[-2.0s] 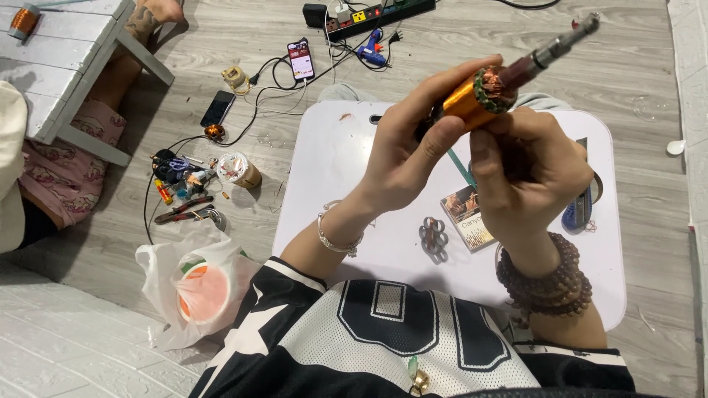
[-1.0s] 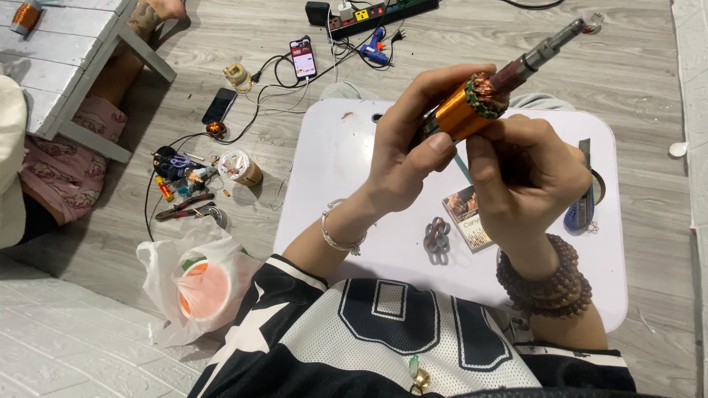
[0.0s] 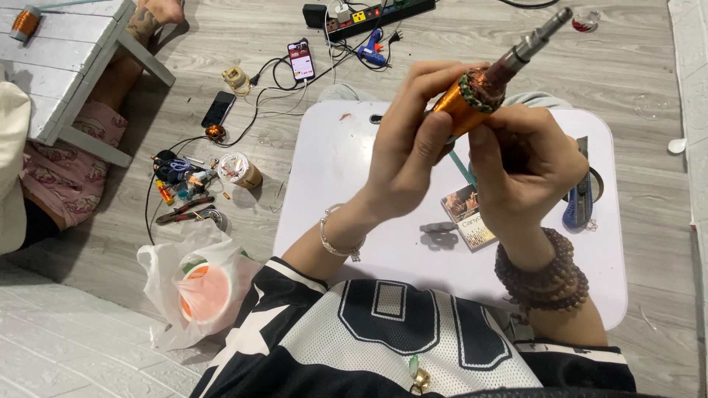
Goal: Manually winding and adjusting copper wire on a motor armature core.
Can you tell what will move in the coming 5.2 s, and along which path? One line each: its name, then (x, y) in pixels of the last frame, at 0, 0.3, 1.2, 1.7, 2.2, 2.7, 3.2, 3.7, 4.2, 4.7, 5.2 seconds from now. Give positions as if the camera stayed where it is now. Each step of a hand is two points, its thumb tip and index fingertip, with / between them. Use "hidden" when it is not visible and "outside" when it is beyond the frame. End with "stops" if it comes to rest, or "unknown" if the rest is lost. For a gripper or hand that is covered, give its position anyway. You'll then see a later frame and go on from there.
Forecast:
motor armature with copper winding: (471, 97) (478, 95) (476, 106) (476, 109) (470, 111) (486, 98) (483, 68) (491, 69) (516, 62) (517, 64) (523, 64)
left hand: (444, 117)/(473, 73) (455, 124)/(480, 68) (450, 145)/(477, 78) (452, 159)/(473, 81) (452, 152)/(476, 87) (462, 127)/(495, 61) (439, 81)/(479, 46) (449, 76)/(498, 27) (445, 79)/outside (457, 74)/(445, 16) (506, 129)/(504, 48)
right hand: (475, 128)/(486, 122) (478, 141)/(489, 126) (478, 145)/(494, 126) (478, 150)/(494, 135) (473, 152)/(488, 135) (480, 144)/(495, 126) (485, 113)/(497, 104) (491, 108)/(477, 94) (513, 91)/(504, 80) (513, 92)/(502, 82) (519, 97)/(512, 83)

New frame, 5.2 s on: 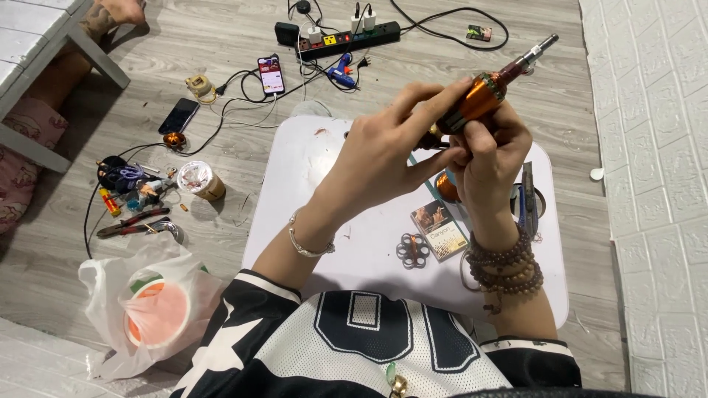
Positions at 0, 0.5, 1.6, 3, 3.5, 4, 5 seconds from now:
motor armature with copper winding: (478, 99) (478, 97) (460, 118) (488, 85) (469, 105) (456, 129) (453, 127)
left hand: (462, 153)/(465, 84) (454, 135)/(455, 74) (435, 145)/(459, 101) (466, 123)/(475, 65) (445, 129)/(471, 76) (439, 162)/(464, 105) (455, 164)/(466, 106)
right hand: (473, 127)/(468, 114) (468, 131)/(474, 119) (455, 154)/(466, 146) (485, 128)/(503, 125) (468, 145)/(483, 131) (460, 164)/(470, 156) (446, 171)/(466, 152)

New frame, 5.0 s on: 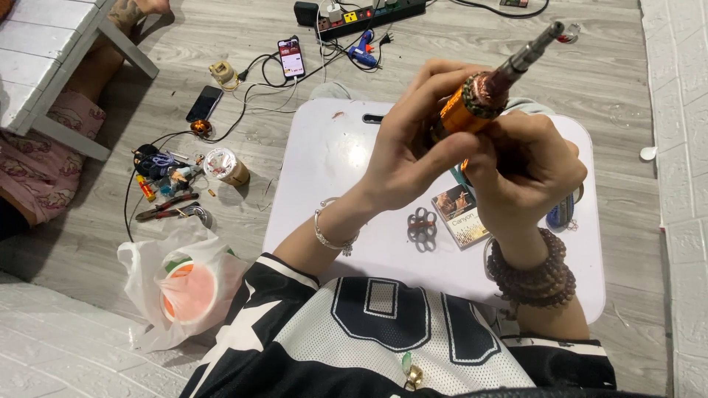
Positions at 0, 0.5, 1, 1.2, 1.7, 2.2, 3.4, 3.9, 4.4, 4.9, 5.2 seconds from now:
motor armature with copper winding: (473, 103) (480, 103) (478, 105) (474, 101) (476, 102) (468, 104) (457, 110) (449, 109) (441, 120) (447, 106) (454, 94)
left hand: (476, 146)/(488, 78) (460, 117)/(493, 68) (458, 144)/(485, 78) (466, 144)/(488, 76) (459, 124)/(483, 71) (466, 129)/(486, 76) (430, 92)/(470, 83) (412, 68)/(468, 58) (424, 71)/(476, 105) (415, 61)/(449, 85) (437, 78)/(449, 114)
right hand: (466, 153)/(490, 131) (478, 136)/(494, 128) (482, 141)/(496, 132) (468, 149)/(489, 131) (475, 141)/(491, 128) (468, 133)/(483, 129) (453, 129)/(454, 118) (447, 129)/(453, 119) (438, 143)/(446, 113) (445, 132)/(447, 105) (457, 108)/(457, 97)

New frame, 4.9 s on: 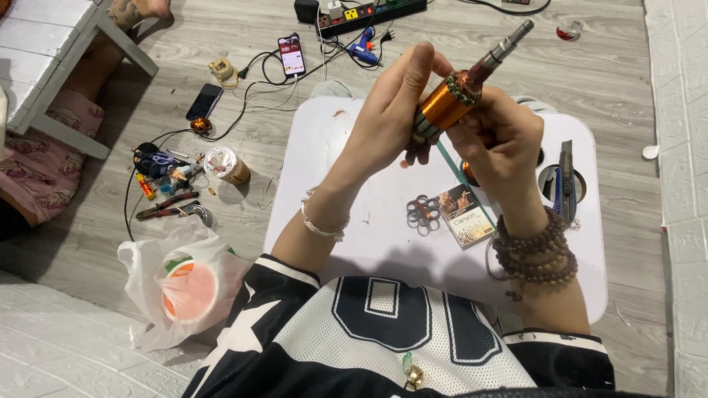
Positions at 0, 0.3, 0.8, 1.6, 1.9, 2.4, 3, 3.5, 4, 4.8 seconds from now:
motor armature with copper winding: (450, 102) (457, 90) (469, 100) (456, 80) (458, 87) (465, 93) (465, 112) (480, 96) (491, 87) (480, 96)
left hand: (418, 56)/(452, 81) (440, 73)/(453, 110) (476, 121)/(488, 79) (435, 124)/(464, 39) (442, 130)/(468, 50) (447, 138)/(477, 53) (452, 149)/(487, 76) (468, 125)/(488, 65) (461, 115)/(493, 55) (455, 134)/(479, 64)
right hand: (448, 128)/(451, 101) (461, 105)/(461, 93) (474, 116)/(465, 93) (475, 109)/(482, 103) (477, 112)/(488, 110) (465, 132)/(481, 119) (465, 142)/(478, 118) (478, 123)/(491, 108) (485, 126)/(499, 116) (483, 122)/(497, 118)

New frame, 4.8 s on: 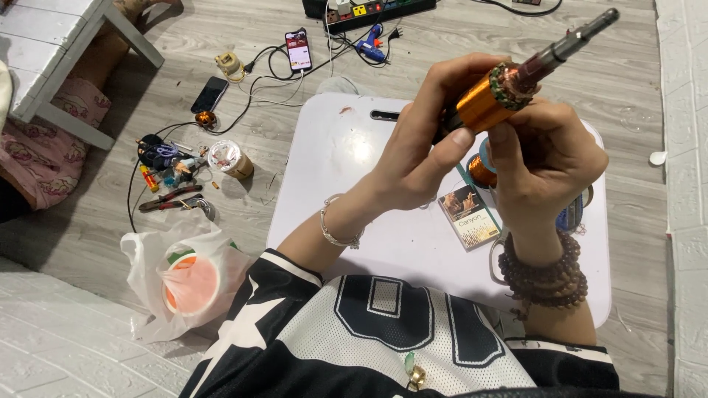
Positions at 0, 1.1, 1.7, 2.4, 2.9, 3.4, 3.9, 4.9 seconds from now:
motor armature with copper winding: (492, 98) (486, 96) (486, 98) (477, 103) (473, 105) (490, 94) (486, 96) (483, 100)
left hand: (466, 136)/(493, 66) (466, 137)/(496, 60) (462, 136)/(492, 66) (456, 148)/(485, 71) (467, 128)/(487, 78) (469, 109)/(494, 62) (462, 126)/(494, 67) (460, 134)/(491, 68)
right hand: (494, 125)/(509, 121) (485, 137)/(497, 128) (485, 139)/(499, 130) (479, 143)/(491, 135) (477, 145)/(485, 135) (477, 135)/(492, 121) (483, 140)/(494, 125) (477, 142)/(490, 123)

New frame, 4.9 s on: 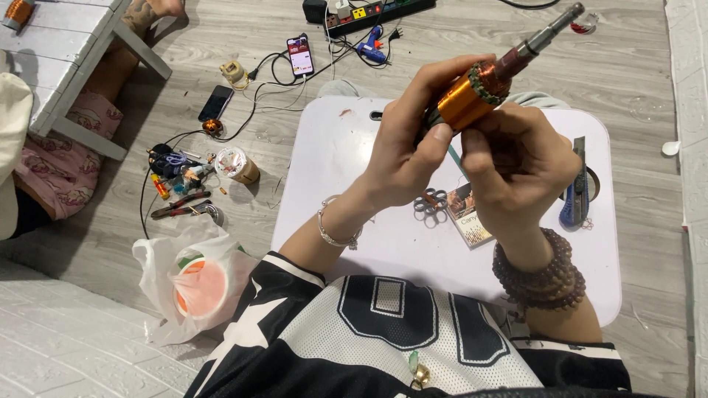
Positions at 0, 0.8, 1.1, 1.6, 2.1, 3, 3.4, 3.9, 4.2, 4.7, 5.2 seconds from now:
motor armature with copper winding: (473, 96) (470, 96) (476, 92) (476, 95) (470, 101) (471, 103) (467, 106) (470, 105) (474, 108) (477, 109) (487, 104)
left hand: (451, 132)/(477, 64) (455, 131)/(473, 69) (466, 121)/(477, 68) (449, 113)/(479, 64) (444, 142)/(472, 75) (449, 142)/(477, 74) (452, 152)/(474, 82) (444, 144)/(476, 78) (448, 147)/(475, 80) (460, 128)/(484, 83) (454, 113)/(487, 79)
right hand: (471, 139)/(483, 120) (467, 141)/(479, 121) (473, 135)/(486, 122) (472, 139)/(492, 115) (472, 143)/(483, 130) (476, 142)/(490, 127) (470, 145)/(482, 129) (470, 146)/(486, 129) (472, 146)/(490, 127) (471, 146)/(488, 132) (471, 146)/(492, 141)

